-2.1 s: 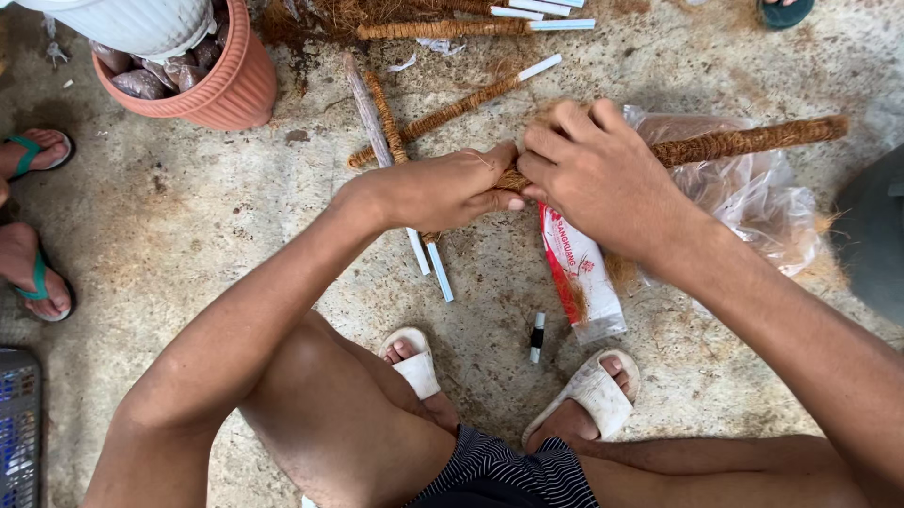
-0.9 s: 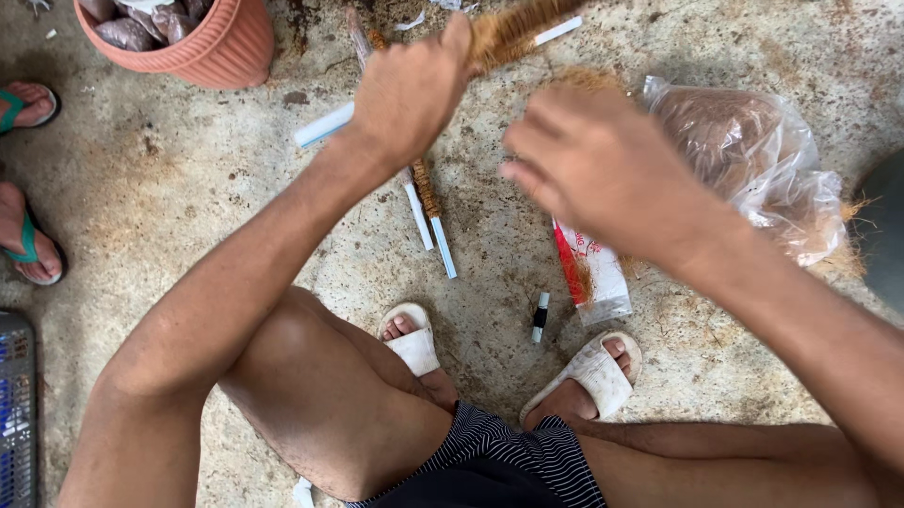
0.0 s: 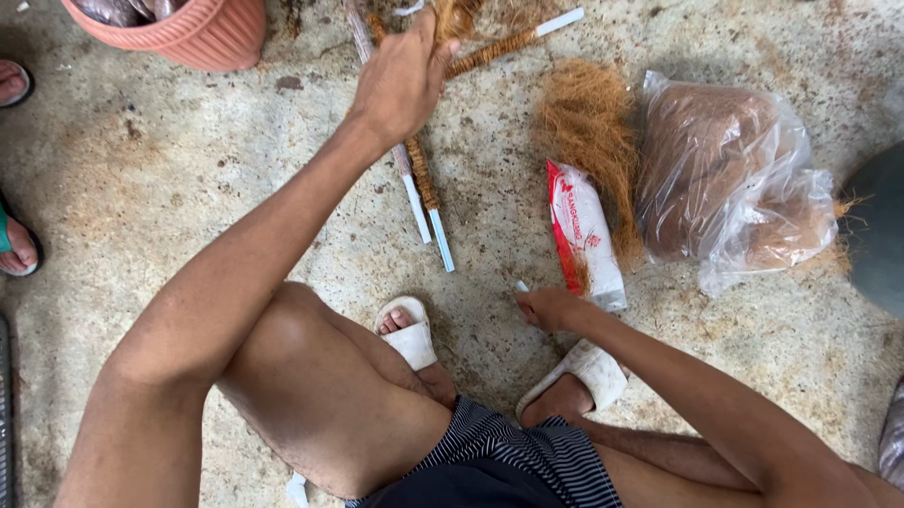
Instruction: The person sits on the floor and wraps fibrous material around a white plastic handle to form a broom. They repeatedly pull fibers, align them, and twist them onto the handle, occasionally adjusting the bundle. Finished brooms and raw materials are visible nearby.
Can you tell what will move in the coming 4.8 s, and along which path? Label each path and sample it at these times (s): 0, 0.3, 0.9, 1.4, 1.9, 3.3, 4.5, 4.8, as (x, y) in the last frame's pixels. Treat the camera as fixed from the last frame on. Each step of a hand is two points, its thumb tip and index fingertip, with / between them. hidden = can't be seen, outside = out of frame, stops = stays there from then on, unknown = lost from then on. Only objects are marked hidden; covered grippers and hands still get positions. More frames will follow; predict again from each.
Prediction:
fiber-wrapped white plastic handle: (452, 14) (516, 28) (659, 47) (707, 50) (703, 53) (712, 59) (688, 63) (712, 99)
black thread spool on a short pipe: (528, 296) (560, 227) hidden hidden (718, 119) (691, 141) outside outside
left hand: (454, 42)/(436, 28) (512, 50)/(488, 51) (550, 158)/(536, 97) (554, 147)/(549, 108) (556, 138)/(569, 103) (566, 160)/(551, 128) (534, 166)/(528, 154) (551, 199)/(533, 137)
right hand: (526, 319)/(525, 311) (558, 245)/(523, 180) (639, 157)/(598, 129) (607, 143)/(594, 136) (572, 137)/(570, 109) (587, 131)/(581, 110) (586, 141)/(605, 145) (585, 126)/(620, 139)

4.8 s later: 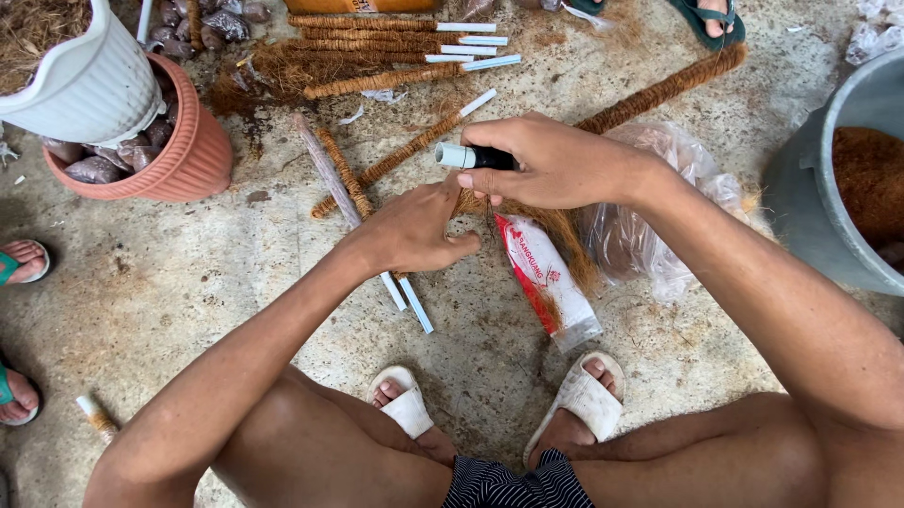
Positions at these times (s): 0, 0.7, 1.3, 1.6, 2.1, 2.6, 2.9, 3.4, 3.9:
fiber-wrapped white plastic handle: (572, 138) (508, 208) (514, 283) (548, 300) (496, 127) (495, 215) (477, 259) (522, 272) (454, 192)
black thread spool on a short pipe: (484, 158) (494, 168) (537, 218) (558, 218) (521, 218) (506, 218) (514, 233) (489, 258) (473, 257)
left hand: (471, 243)/(448, 198) (481, 229)/(452, 207) (462, 284)/(433, 266) (469, 288)/(457, 274) (452, 180)/(438, 218) (468, 234)/(446, 215) (459, 275)/(434, 267) (431, 277)/(420, 295) (437, 205)/(413, 218)
right hand: (461, 183)/(497, 185) (477, 194)/(500, 187) (528, 227)/(521, 234) (544, 235)/(523, 237) (503, 227)/(498, 224) (492, 235)/(494, 227) (497, 260)/(503, 253) (478, 256)/(471, 264) (458, 265)/(463, 254)

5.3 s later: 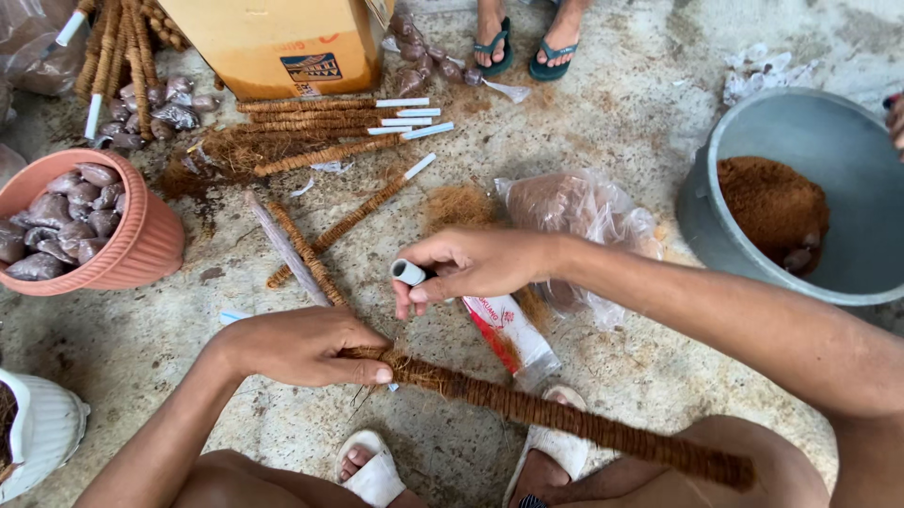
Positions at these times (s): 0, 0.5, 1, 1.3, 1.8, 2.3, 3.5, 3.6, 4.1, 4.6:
fiber-wrapped white plastic handle: (459, 388) (430, 189) (403, 170) (394, 129) (387, 122) (378, 112) (446, 177) (430, 153) (417, 143) (395, 162)
black thread spool on a short pipe: (421, 275) (414, 278) (418, 217) (396, 187) (395, 171) (388, 154) (469, 230) (445, 214) (426, 196) (405, 195)
left hand: (386, 379)/(339, 381) (377, 246)/(384, 282) (385, 216)/(371, 202) (390, 223)/(380, 192) (367, 198)/(371, 165) (371, 185)/(363, 186) (436, 257)/(455, 258) (429, 243)/(436, 242) (442, 224)/(437, 208) (409, 226)/(397, 211)
right hand: (410, 302)/(401, 306) (409, 265)/(392, 270) (388, 214)/(387, 227) (369, 189)/(377, 208) (371, 177)/(362, 175) (366, 163)/(367, 173) (434, 241)/(442, 252) (421, 233)/(445, 236) (402, 210)/(425, 219) (384, 212)/(409, 221)

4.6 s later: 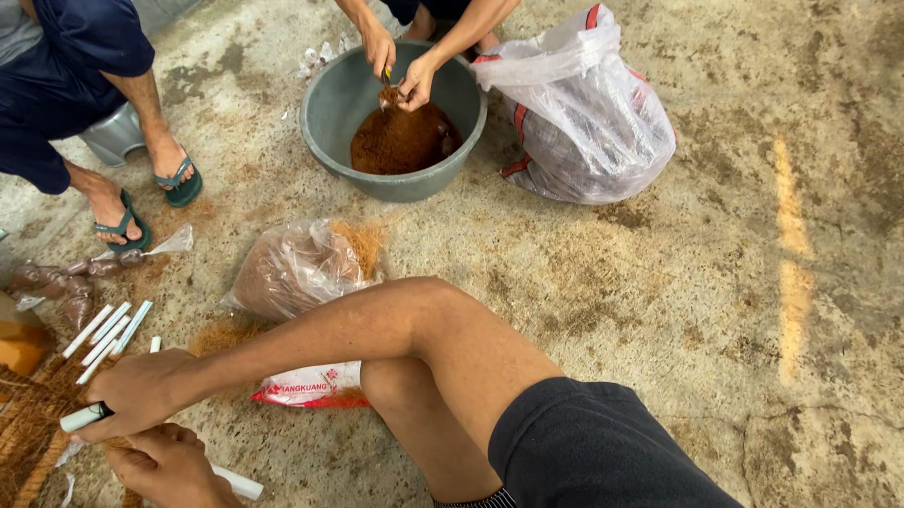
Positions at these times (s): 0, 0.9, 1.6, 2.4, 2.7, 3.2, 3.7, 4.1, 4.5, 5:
fiber-wrapped white plastic handle: (49, 402) (68, 449) (73, 411) (118, 395) (124, 387) (141, 415) (108, 409) (119, 403) (171, 414) (182, 387)
black thread spool on a short pipe: (96, 412) (86, 431) (110, 402) (153, 402) (164, 393) (159, 412) (154, 408) (162, 407) (189, 402) (215, 395)
left hand: (129, 428)/(112, 427) (105, 472)/(184, 417) (113, 445)/(151, 434) (180, 434)/(172, 427) (222, 420)/(160, 434) (189, 438)/(209, 423) (166, 447)/(188, 429) (164, 449)/(184, 424) (192, 442)/(215, 424) (228, 420)/(214, 430)
right hand: (80, 447)/(134, 422) (76, 468)/(124, 449) (85, 444)/(127, 435) (136, 434)/(172, 425) (155, 427)/(175, 420) (154, 441)/(186, 432) (149, 444)/(188, 430) (151, 437)/(186, 428) (182, 431)/(209, 428) (202, 420)/(241, 413)

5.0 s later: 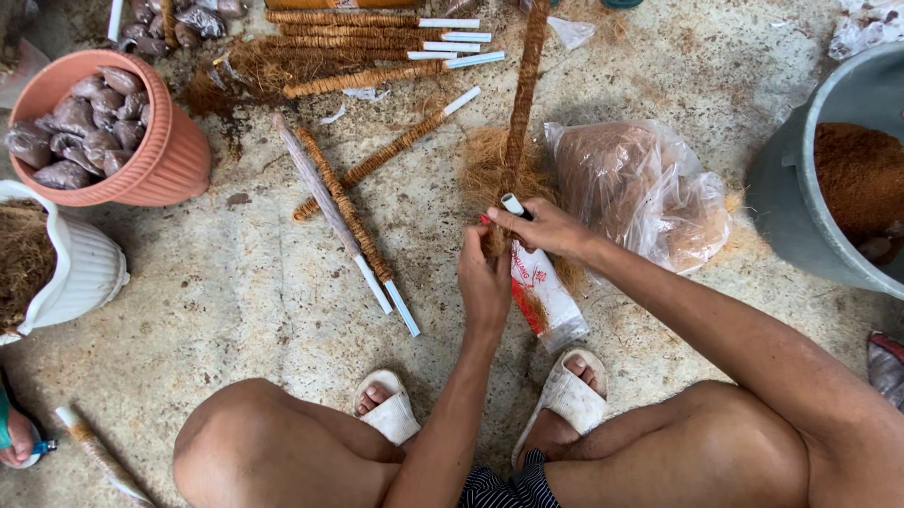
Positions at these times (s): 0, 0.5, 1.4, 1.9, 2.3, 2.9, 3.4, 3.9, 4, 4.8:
fiber-wrapped white plastic handle: (510, 176) (496, 238) (460, 276) (450, 287) (449, 287) (442, 283) stops
black thread spool on a short pipe: (517, 209) (510, 254) (490, 279) (483, 307) stops
tuft of brown coconut fiber: hidden hidden hidden hidden hidden (538, 220) (537, 218) (488, 213) (486, 215) (476, 215)
left hand: (507, 240)/(493, 233) (481, 254)/(488, 260) (465, 287)/(467, 282) (457, 296)/(448, 292) (457, 300)/(435, 290) (497, 273)/(501, 261) (507, 253)/(510, 241) (500, 237)/(499, 234) (498, 236)/(496, 234) (493, 241)/(494, 243)
right hand: (493, 215)/(506, 237) (494, 263)/(494, 279) (487, 277)/(487, 284) (526, 242)/(535, 235) (550, 248)/(568, 211) (538, 262)/(558, 259) (542, 243)/(546, 233) (501, 249)/(508, 224) (498, 246)/(506, 225) (481, 234)/(494, 214)

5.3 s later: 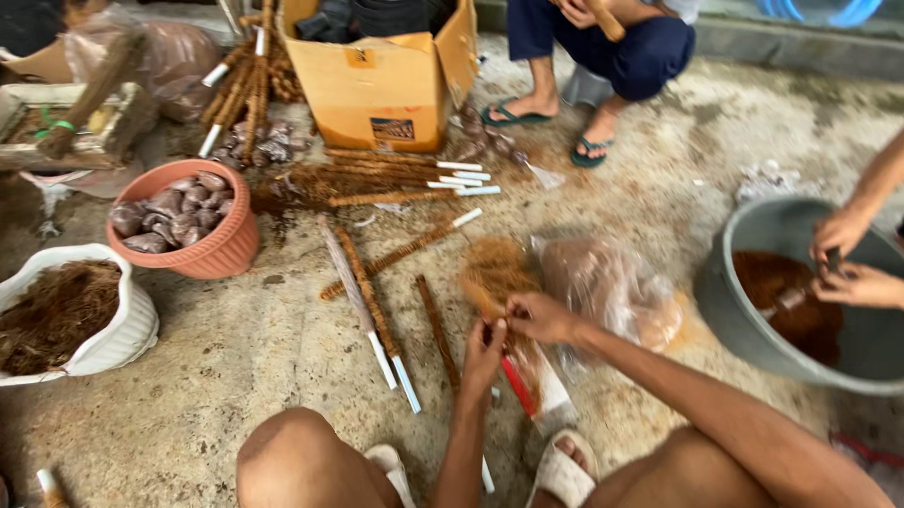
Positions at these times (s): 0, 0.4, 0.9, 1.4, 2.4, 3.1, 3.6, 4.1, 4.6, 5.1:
tuft of brown coconut fiber: (497, 313) (494, 318) (487, 314) (483, 312) (471, 307) (456, 294) (456, 287) (462, 291) (487, 283) (534, 247)
left hand: (502, 322)/(504, 317) (492, 324)/(493, 314) (480, 319)/(491, 308) (484, 317)/(492, 308) (456, 309)/(474, 298) (457, 303)/(458, 307) (454, 303)/(454, 308) (453, 303)/(456, 305) (449, 300)/(453, 300) (390, 318)/(397, 315)
right hand: (506, 323)/(510, 319) (498, 323)/(502, 328) (493, 312)/(487, 318) (488, 320)/(490, 328) (478, 299)/(478, 306) (467, 300)/(466, 292) (472, 291)/(472, 286) (469, 295)/(470, 283) (497, 283)/(501, 275) (535, 266)/(536, 265)

